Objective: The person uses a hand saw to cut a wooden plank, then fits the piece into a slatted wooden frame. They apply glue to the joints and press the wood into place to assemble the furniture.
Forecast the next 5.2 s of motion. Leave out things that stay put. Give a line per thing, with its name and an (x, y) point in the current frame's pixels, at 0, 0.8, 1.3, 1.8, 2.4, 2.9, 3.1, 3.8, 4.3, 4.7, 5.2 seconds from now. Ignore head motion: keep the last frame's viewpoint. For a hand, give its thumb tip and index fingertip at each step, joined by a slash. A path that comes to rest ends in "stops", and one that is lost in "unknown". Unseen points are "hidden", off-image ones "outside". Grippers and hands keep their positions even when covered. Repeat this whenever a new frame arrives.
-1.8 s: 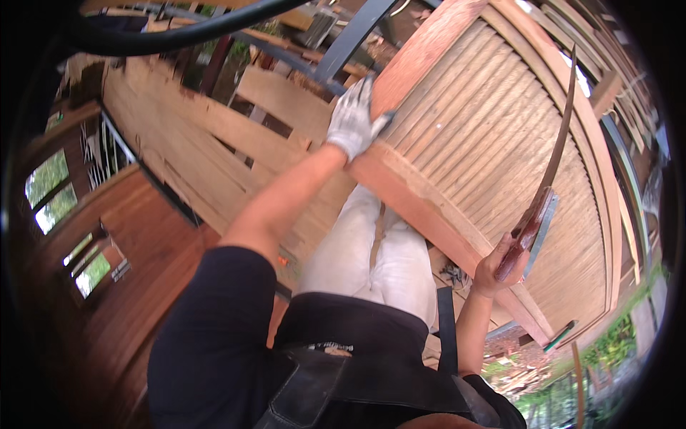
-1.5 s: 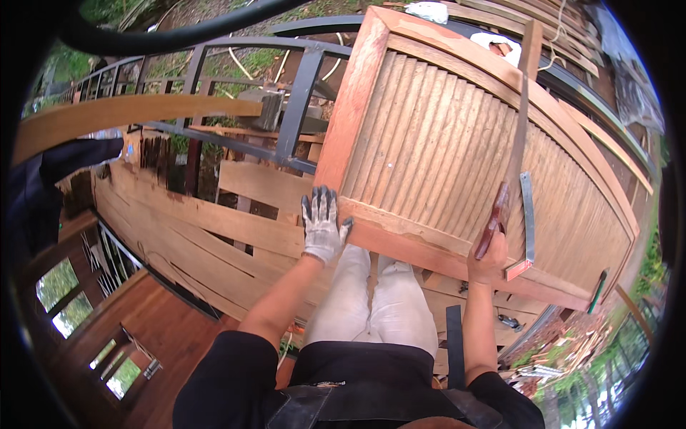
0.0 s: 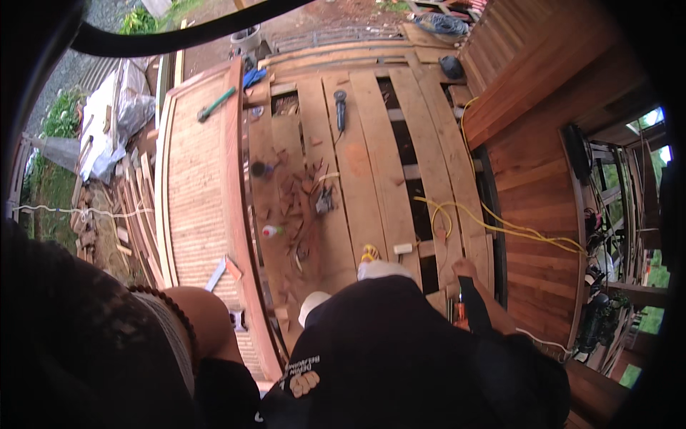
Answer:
green and white glue bottle with red nozzle: (270, 231) (270, 231) (270, 231) (270, 231) (270, 231) (270, 232) (270, 233) (350, 252) (426, 289) (447, 296) (453, 292)
small thin metal nail: hidden hidden hidden hidden hidden hidden hidden (322, 265) (409, 322) (435, 334) (443, 350)
right hand: (452, 266)/(454, 267) (448, 228)/(448, 231) (455, 154)/(455, 157) (403, 74)/(403, 75) (310, 154)/(310, 152) (276, 234)/(261, 230) (276, 235)/(263, 232) (343, 247)/(336, 264) (403, 319)/(408, 325) (428, 333)/(433, 337) (434, 351)/(441, 352)

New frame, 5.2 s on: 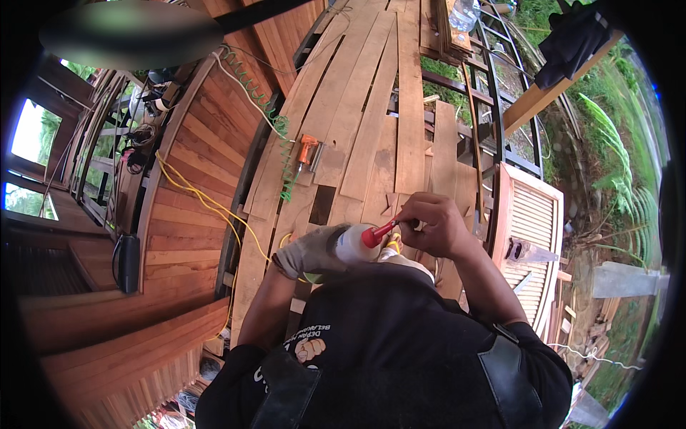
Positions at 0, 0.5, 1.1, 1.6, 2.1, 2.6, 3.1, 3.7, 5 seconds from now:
green and white glue bottle with red nozzle: (343, 249) (333, 253) (320, 249) (335, 222) (323, 230) (332, 224) (363, 211) (364, 174) (468, 97)
small thin metal nail: (397, 221) (397, 213) (392, 216) (404, 212) (397, 211) (402, 214) (428, 225) hidden hidden
left hand: (348, 274)/(359, 231) (338, 274)/(358, 235) (330, 268)/(346, 231) (340, 240)/(340, 195) (341, 241)/(336, 204) (343, 242)/(339, 201) (360, 231)/(370, 193) (354, 198)/(360, 166) (453, 124)/(444, 108)
right hand: (406, 225)/(402, 222) (403, 218)/(404, 213) (402, 216)/(409, 215) (412, 216)/(403, 207) (405, 214)/(405, 213) (411, 217)/(413, 213) (435, 232)/(438, 227) (570, 248)/(569, 241) (536, 152)/(535, 156)

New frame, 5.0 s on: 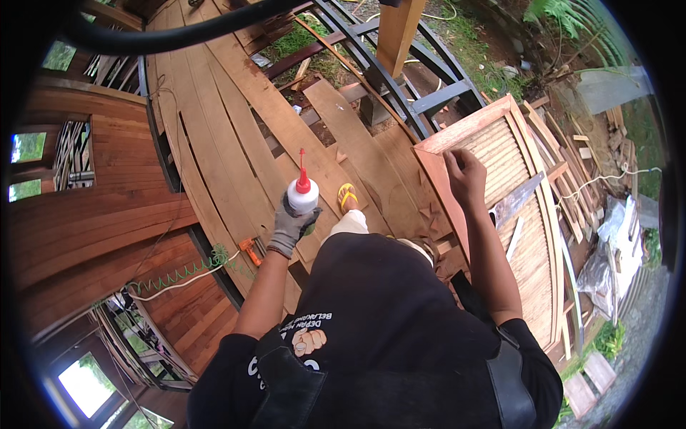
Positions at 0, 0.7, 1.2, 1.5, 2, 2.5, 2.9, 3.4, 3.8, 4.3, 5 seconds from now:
green and white glue bottle with red nozzle: (302, 201) (458, 194) (456, 246) (449, 240) (448, 239) (489, 206) stops
reddish wooden plank with mitred ends: (466, 124) (466, 124) (466, 124) (471, 125) (489, 110) (531, 115) (529, 109) (519, 100) (553, 171) (543, 179) (553, 179)
left hand: (321, 211)/(298, 185) (465, 169)/(469, 187) (420, 156)/(407, 138) (439, 157)/(429, 133) (466, 137)/(459, 136) (513, 137)/(505, 147) (511, 142)/(502, 144) (490, 136)/(482, 131) (494, 167)/(490, 145) (496, 149)/(478, 155) (484, 150)/(478, 153)
right hand: (446, 155)/(448, 155) (452, 204)/(466, 182) (460, 229)/(469, 232) (456, 225)/(447, 231) (474, 241)/(462, 243) (483, 151)/(479, 160) (474, 147)/(477, 154) (461, 148)/(459, 152) (538, 177)/(533, 172) (541, 184)/(543, 180) (551, 199)/(554, 189)

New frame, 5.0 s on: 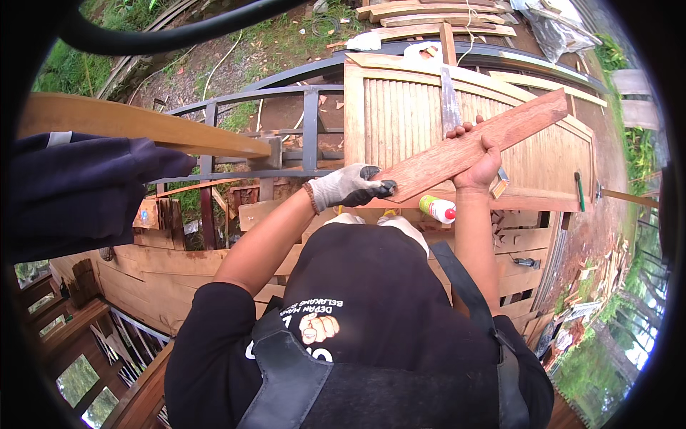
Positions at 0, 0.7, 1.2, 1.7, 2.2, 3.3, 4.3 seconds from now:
green and white glue bottle with red nozzle: (437, 208) (437, 208) (437, 208) (437, 208) (437, 208) (437, 208) (616, 206)
reddish wooden plank with mitred ends: (469, 146) (468, 153) (471, 154) (466, 156) (467, 155) (364, 145) (355, 189)
left hand: (387, 189)/(386, 189) (379, 193)/(379, 198) (394, 203)/(371, 209) (392, 206)/(383, 200) (394, 213)/(384, 203) (388, 158)/(368, 124) (357, 214)/(349, 186)
right hand: (483, 139)/(476, 118) (488, 143)/(482, 122) (484, 147)/(477, 123) (485, 146)/(478, 125) (486, 145)/(477, 122) (351, 203)/(352, 183) (630, 225)/(628, 179)

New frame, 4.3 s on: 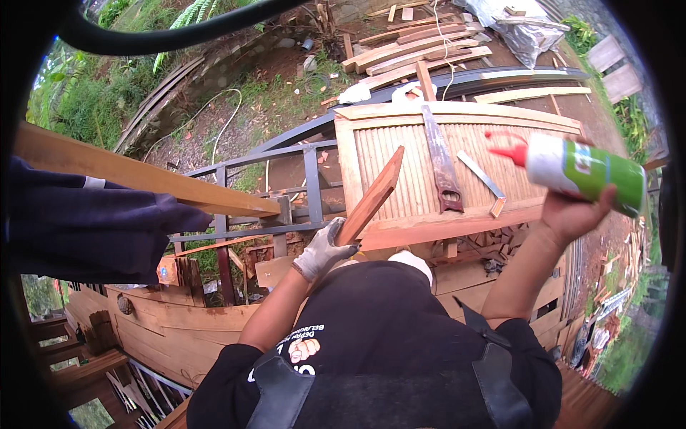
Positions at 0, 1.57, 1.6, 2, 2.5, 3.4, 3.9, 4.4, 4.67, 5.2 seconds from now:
green and white glue bottle with red nozzle: (579, 172) (518, 143) (518, 142) (520, 142) (519, 155) (508, 191) (547, 173) (507, 181) (467, 193) (451, 196)
reddish wooden plank with mitred ends: (352, 227) (376, 236) (376, 235) (377, 235) (379, 235) (382, 225) (297, 159) (300, 168) (316, 155) (327, 157)
left hand: (355, 248)/(347, 226) (373, 265)/(363, 236) (373, 264)/(363, 235) (373, 262)/(366, 238) (375, 260)/(368, 238) (379, 248)/(374, 228) (305, 140)/(305, 149) (304, 155)/(305, 163) (305, 125)/(312, 137) (310, 123)/(318, 139)
right hand: (605, 184)/(594, 145) (526, 134)/(532, 116) (526, 133)/(532, 116) (527, 133)/(532, 117) (525, 148)/(541, 124) (518, 199)/(538, 151) (588, 181)/(569, 151) (552, 178)/(520, 146) (518, 193)/(484, 138) (491, 195)/(468, 139)

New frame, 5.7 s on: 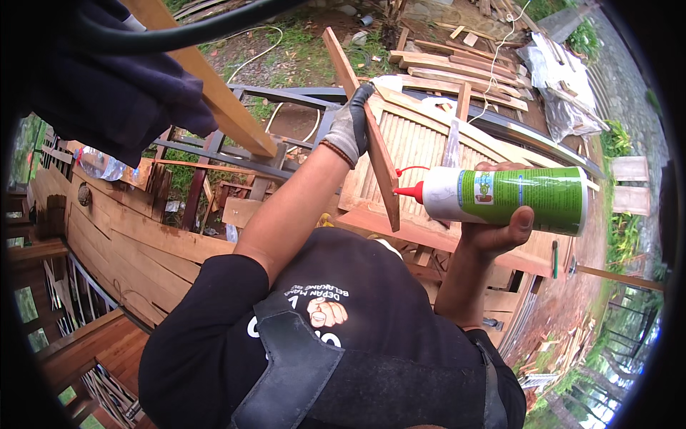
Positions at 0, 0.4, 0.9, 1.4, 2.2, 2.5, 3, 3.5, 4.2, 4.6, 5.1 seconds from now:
green and white glue bottle with red nozzle: (499, 198) (500, 214) (504, 197) (499, 209) (430, 131) (400, 85) (392, 82) (392, 95) (383, 135) (377, 163) (374, 192)
reddish wooden plank with mitred ends: (368, 120) (369, 118) (371, 119) (368, 119) (285, 144) (280, 185) (283, 198) (287, 191) (288, 190) stops
left hand: (369, 83)/(365, 101) (367, 79)/(366, 95) (375, 82)/(369, 100) (365, 80)/(364, 96) (299, 150)/(288, 146) (292, 208)/(276, 201) (294, 231)/(274, 222) (296, 222)/(278, 212) (298, 222)/(279, 211) (299, 219)/(280, 209) (303, 212)/(283, 201)
right hand: (527, 213)/(523, 165) (524, 229)/(528, 182) (529, 215)/(528, 164) (525, 225)/(524, 175) (422, 130)/(437, 119) (392, 85)/(406, 79) (384, 80)/(398, 75) (387, 94)/(398, 89) (378, 136)/(389, 127) (371, 166)/(382, 156) (368, 196)/(382, 185)

